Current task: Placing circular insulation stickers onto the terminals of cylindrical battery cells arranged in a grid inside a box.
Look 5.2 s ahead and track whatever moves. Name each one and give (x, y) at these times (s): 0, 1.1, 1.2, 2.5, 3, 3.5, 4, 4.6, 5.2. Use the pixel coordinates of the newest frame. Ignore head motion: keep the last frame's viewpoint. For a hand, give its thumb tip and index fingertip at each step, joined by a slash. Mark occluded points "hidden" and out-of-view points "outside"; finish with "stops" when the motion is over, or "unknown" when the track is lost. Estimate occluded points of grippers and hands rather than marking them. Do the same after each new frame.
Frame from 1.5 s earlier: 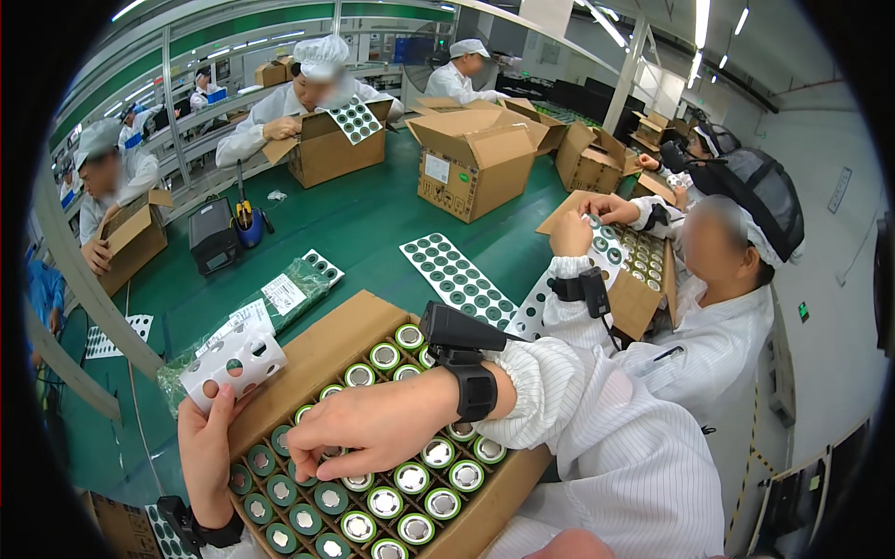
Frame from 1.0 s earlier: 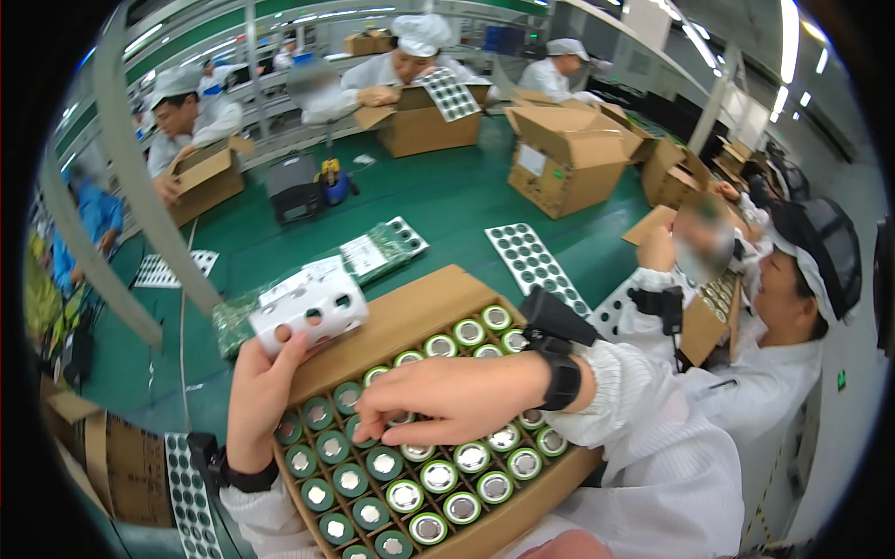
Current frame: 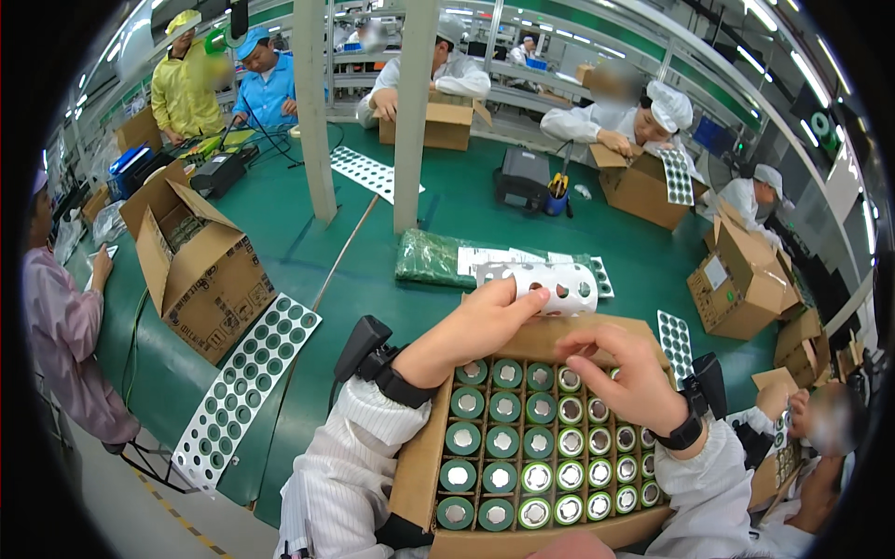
white backing sheet of green ring stickers: (541, 286) (541, 260) (539, 262) (499, 262) (517, 263) (514, 256) (533, 270) (542, 281) (543, 281)
green ring insulation sticker: hidden hidden hidden hidden (556, 260) (579, 243) (593, 268) (539, 474) (537, 481)
left hand: (537, 295)/(549, 291) (495, 271)/(511, 267) (492, 271)/(508, 267) (454, 249)/(479, 247) (448, 239)/(466, 236) (447, 257)/(450, 255) (507, 268)/(525, 268) (539, 287)/(549, 285) (542, 285)/(546, 287)
right hand: (573, 363)/(566, 345) (539, 314)/(545, 303) (538, 316)/(543, 304) (588, 243)/(587, 239) (570, 268)/(567, 265) (590, 253)/(587, 254) (612, 274)/(602, 270) (559, 460)/(570, 452) (551, 478)/(564, 468)

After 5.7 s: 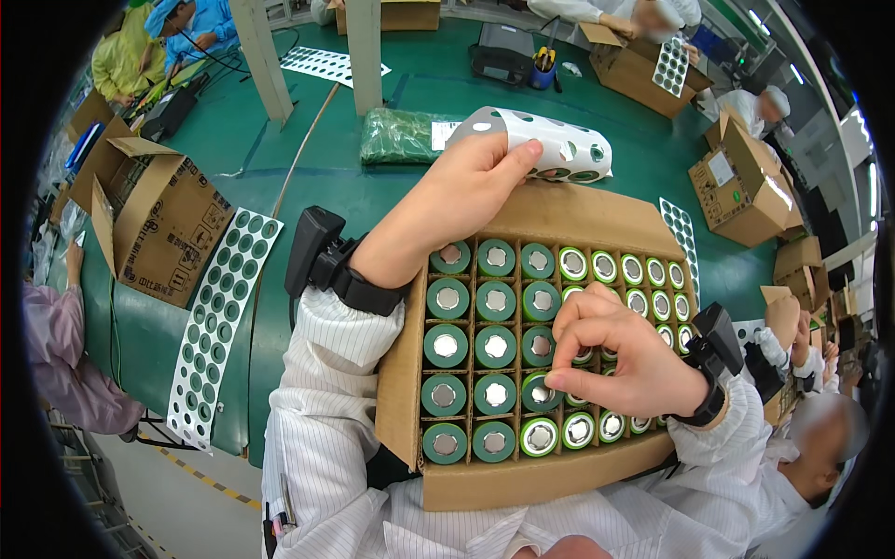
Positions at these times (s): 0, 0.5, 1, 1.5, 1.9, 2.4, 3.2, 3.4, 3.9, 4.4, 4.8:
left hand: (536, 150)/(543, 154) (536, 150)/(543, 154) (539, 151)/(544, 156) (533, 153)/(536, 159) (538, 154)/(540, 160) (539, 155)/(538, 161) (535, 154)/(539, 157) (538, 153)/(545, 157) (535, 154)/(539, 157) (522, 156)/(535, 156) (500, 148)/(515, 150)
right hand: (552, 386)/(574, 376) (551, 383)/(572, 375) (552, 383)/(576, 375) (549, 385)/(563, 377) (556, 380)/(563, 366) (579, 429)/(580, 413) (587, 421)/(582, 398) (573, 432)/(574, 419) (584, 418)/(589, 407) (561, 427)/(548, 406) (557, 419)/(537, 396)

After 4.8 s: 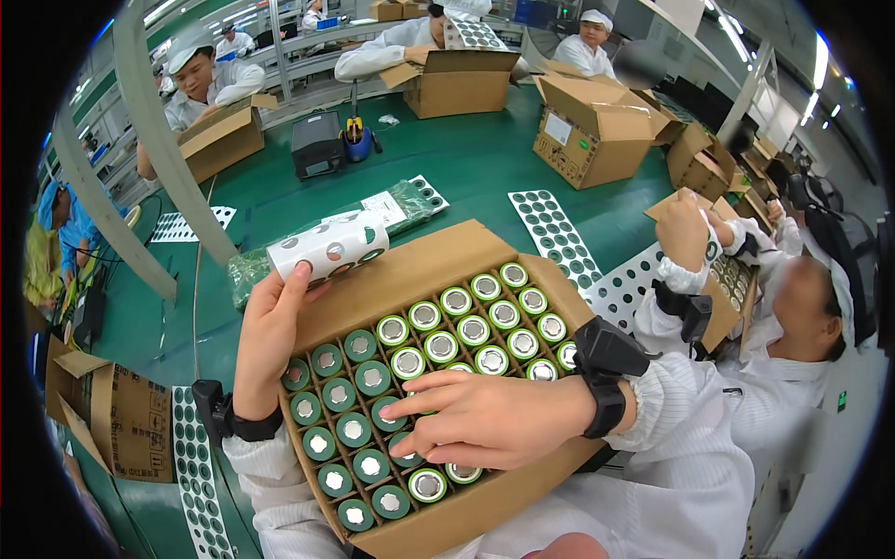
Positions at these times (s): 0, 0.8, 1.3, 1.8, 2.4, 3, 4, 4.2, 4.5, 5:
white backing sheet of green ring stickers: (329, 247) (336, 244) (337, 246) (346, 254) (340, 243) (331, 247) (331, 245) (344, 239) (316, 232) (254, 233)
cardboard box of green battery cells: (427, 384) (427, 384) (427, 384) (427, 384) (427, 384) (427, 384) (443, 358) (444, 359) (447, 370) (497, 384)
left hand: (302, 265)/(322, 253) (317, 264)/(336, 253) (327, 261)/(347, 251) (326, 266)/(344, 257) (306, 249)/(323, 248) (296, 251)/(314, 250) (293, 249)/(311, 247) (306, 248)/(324, 244) (279, 245)/(303, 236) (173, 274)/(202, 234)
right hand: (435, 464)/(415, 451) (497, 473)/(453, 437) (561, 458)/(551, 379) (541, 463)/(562, 399) (526, 449)/(537, 376) (529, 447)/(552, 379) (591, 375)/(564, 346) (591, 367)/(567, 345) (581, 347)/(571, 334) (560, 282)/(541, 276)

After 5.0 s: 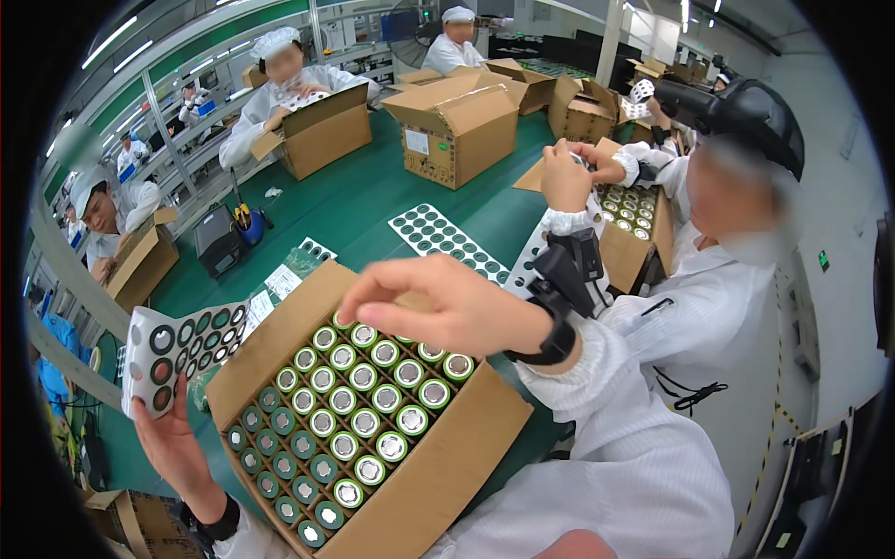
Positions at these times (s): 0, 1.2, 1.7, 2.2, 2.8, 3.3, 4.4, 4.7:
white backing sheet of green ring stickers: (176, 354) (186, 361) (185, 365) (187, 359) (193, 368) (167, 369) (211, 359) (210, 357)
cardboard box of green battery cells: (350, 416) (331, 416) (331, 419) (315, 421) (324, 438) stops
left hand: (135, 405)/(142, 368) (155, 418)/(164, 383) (162, 419)/(168, 381) (163, 412)/(172, 369) (180, 405)/(189, 362) (164, 424)/(160, 380) (195, 383)/(210, 355) (211, 381)/(223, 356)
right hand: (365, 317)/(360, 315) (380, 546)/(310, 555) (374, 534)/(311, 556) (368, 533)/(307, 555) (372, 530)/(311, 558) (369, 528)/(312, 555) (251, 333)/(243, 310) (250, 330)/(247, 322)

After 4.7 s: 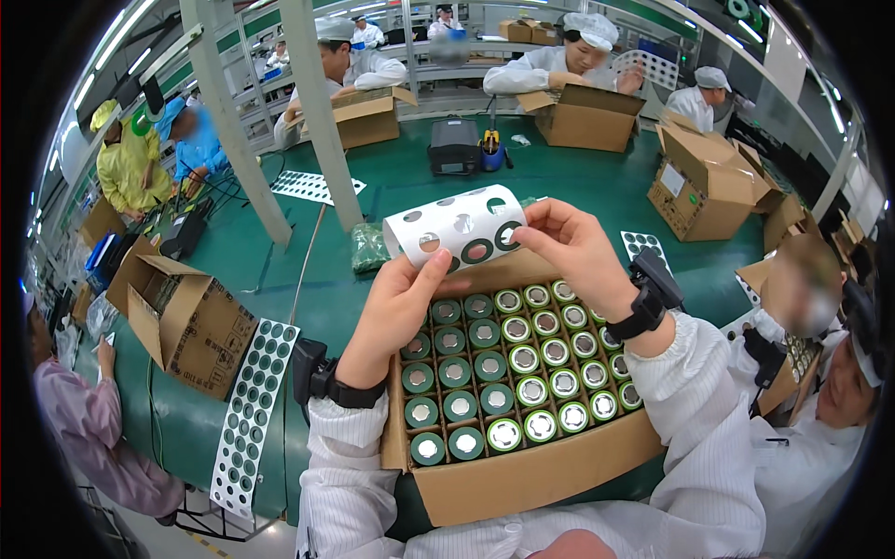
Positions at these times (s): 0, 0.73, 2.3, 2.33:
white backing sheet of green ring stickers: (454, 229) (487, 208) (429, 255) (429, 255)
right hand: (518, 236)/(515, 227) (546, 202)/(528, 211) (510, 263)/(512, 251) (509, 264)/(511, 252)

